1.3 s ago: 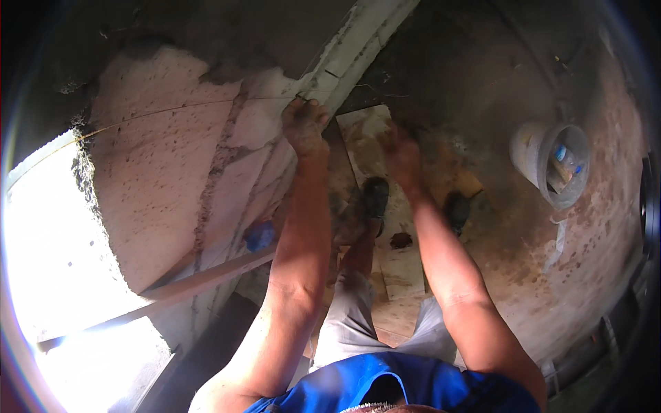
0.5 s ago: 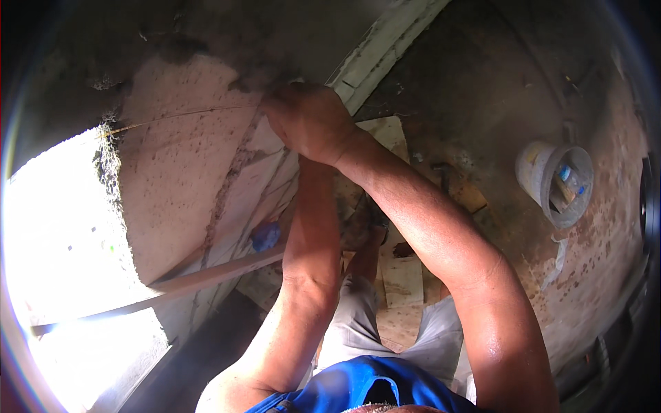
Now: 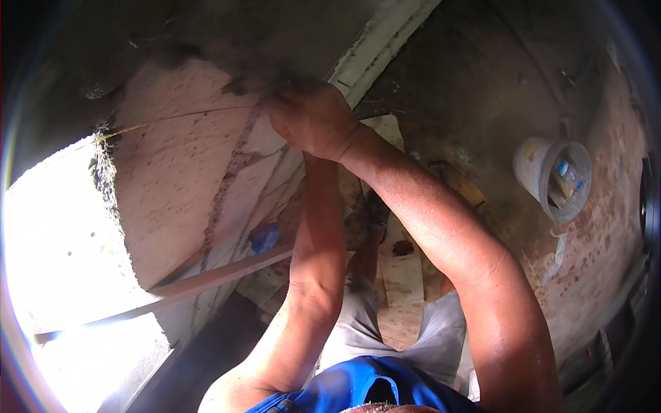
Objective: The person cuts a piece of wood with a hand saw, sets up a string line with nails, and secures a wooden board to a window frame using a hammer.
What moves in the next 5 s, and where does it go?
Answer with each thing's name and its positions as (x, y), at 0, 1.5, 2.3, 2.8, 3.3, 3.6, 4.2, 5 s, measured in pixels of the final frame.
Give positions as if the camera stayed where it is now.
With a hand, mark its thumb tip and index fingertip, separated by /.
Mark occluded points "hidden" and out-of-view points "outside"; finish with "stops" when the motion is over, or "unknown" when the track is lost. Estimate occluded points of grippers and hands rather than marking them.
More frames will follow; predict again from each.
metal nail: hidden hidden (376, 140) (434, 164) (471, 191) (475, 193) (460, 191) (417, 182)
yellow string line: (176, 116) (209, 146) (396, 141) (546, 178) (388, 165) (332, 200) (394, 314) (329, 316)
left hand: (329, 121)/(321, 116) (326, 122)/(319, 113) (374, 146)/(376, 140) (429, 166)/(426, 157) (473, 197)/(469, 191) (475, 191)/(472, 184) (464, 196)/(459, 196) (426, 184)/(422, 190)
right hand: (282, 114)/(281, 105) (305, 122)/(309, 105) (397, 141)/(407, 124) (455, 189)/(464, 179) (483, 215)/(485, 216) (488, 211)/(499, 206) (475, 214)/(467, 229) (437, 202)/(440, 197)

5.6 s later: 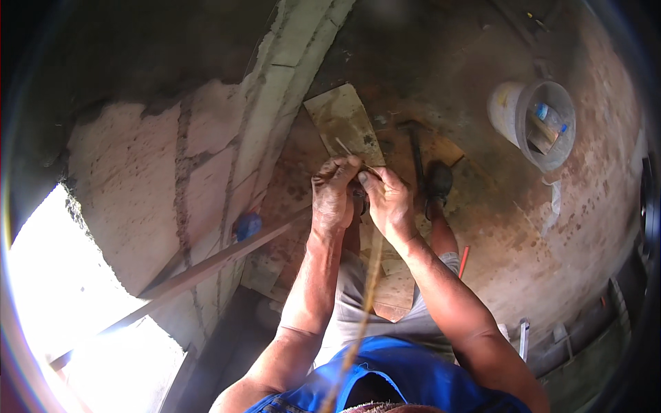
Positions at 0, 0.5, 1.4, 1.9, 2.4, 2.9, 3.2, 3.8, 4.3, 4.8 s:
metal nail: (349, 152) (347, 145) (356, 151) (354, 161) (264, 116) hidden hidden hidden hidden (240, 101)
yellow string line: (370, 289) (262, 250) (277, 234) (278, 257) (182, 191) (137, 153) (165, 109) (143, 122) (145, 170) (166, 149)
claw hammer with dark handle: (416, 153) (416, 153) (416, 153) (416, 153) (416, 153) (416, 153) (416, 153) (416, 153) (416, 153) (406, 141)
left hand: (351, 159)/(354, 159) (351, 158)/(358, 153) (361, 163)/(362, 158) (364, 165)/(362, 162) (266, 117)/(273, 113) (254, 101)/(259, 96) (258, 92)/(261, 90) (252, 91)/(258, 90) (237, 104)/(243, 102) (239, 104)/(244, 101)
right hand: (360, 172)/(358, 173) (366, 174)/(367, 167) (372, 176)/(375, 176) (374, 175)/(382, 173) (388, 179)/(391, 175) (413, 187)/(414, 188) (437, 198)/(439, 197) (444, 179)/(444, 180) (425, 165)/(429, 161) (414, 158)/(416, 161)

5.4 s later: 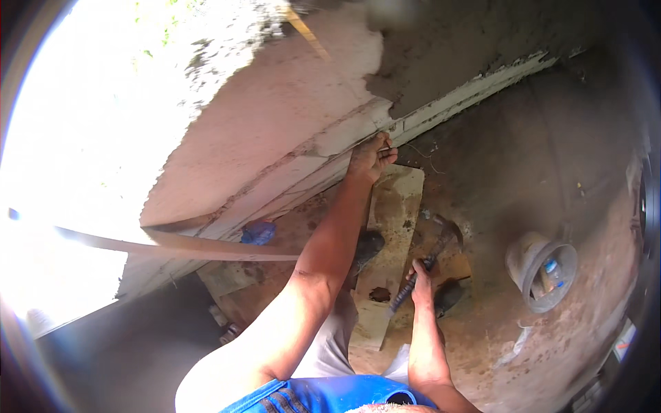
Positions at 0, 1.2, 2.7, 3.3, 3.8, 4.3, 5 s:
metal nail: (385, 150) hidden (395, 139) (388, 137) (393, 140) hidden hidden
yellow string line: (318, 47) (410, 80) (414, 84) (396, 90) (396, 86) outside outside
claw hammer with dark handle: (426, 264) (376, 212) (377, 200) (370, 201) (377, 194) (450, 357) hidden
left hand: (384, 131)/(388, 133) (389, 130)/(396, 134) (389, 125)/(395, 131) (383, 124)/(390, 130) (388, 124)/(394, 131) (403, 267)/(407, 259) unknown
right hand: (419, 256)/(425, 257) (391, 207)/(369, 209) (390, 192)/(370, 185) (391, 192)/(364, 193) (387, 189)/(370, 192) (461, 319)/(452, 342) (607, 323)/(612, 311)

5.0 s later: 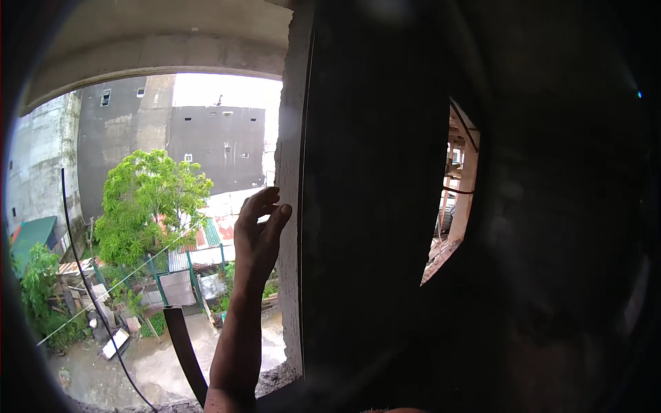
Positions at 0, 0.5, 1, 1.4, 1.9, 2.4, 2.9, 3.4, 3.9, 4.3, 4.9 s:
claw hammer with dark handle: hidden hidden (459, 271) (410, 77) (356, 45) (370, 40) (377, 41) (377, 52) (428, 105) (426, 97) (386, 58)
left hand: (288, 205)/(276, 188) (299, 189)/(289, 183) (321, 77)/(305, 74) (309, 57)/(303, 56) (301, 57)/(301, 58) (297, 56)/(300, 55) (302, 55)/(300, 54) (291, 55)/(291, 54) (311, 53)/(292, 54) (296, 64)/(293, 65) (304, 72)/(289, 55)
right hand: (435, 406)/(447, 403) (426, 398)/(434, 397) (459, 280)/(449, 279) (418, 73)/(405, 74) outside outside outside outside/(370, 6) (446, 64)/(437, 68) (429, 93)/(421, 111) (388, 23)/(394, 15)

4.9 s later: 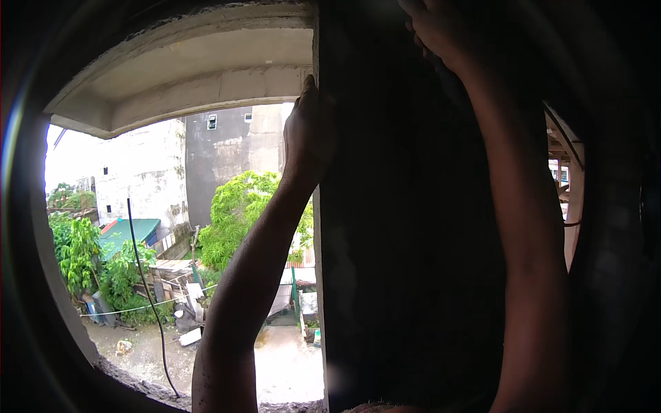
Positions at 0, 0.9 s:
claw hammer with dark handle: (434, 54) (409, 44)
left hand: (328, 96)/(311, 79) (336, 104)/(334, 101)
right hand: (410, 4)/outside outside

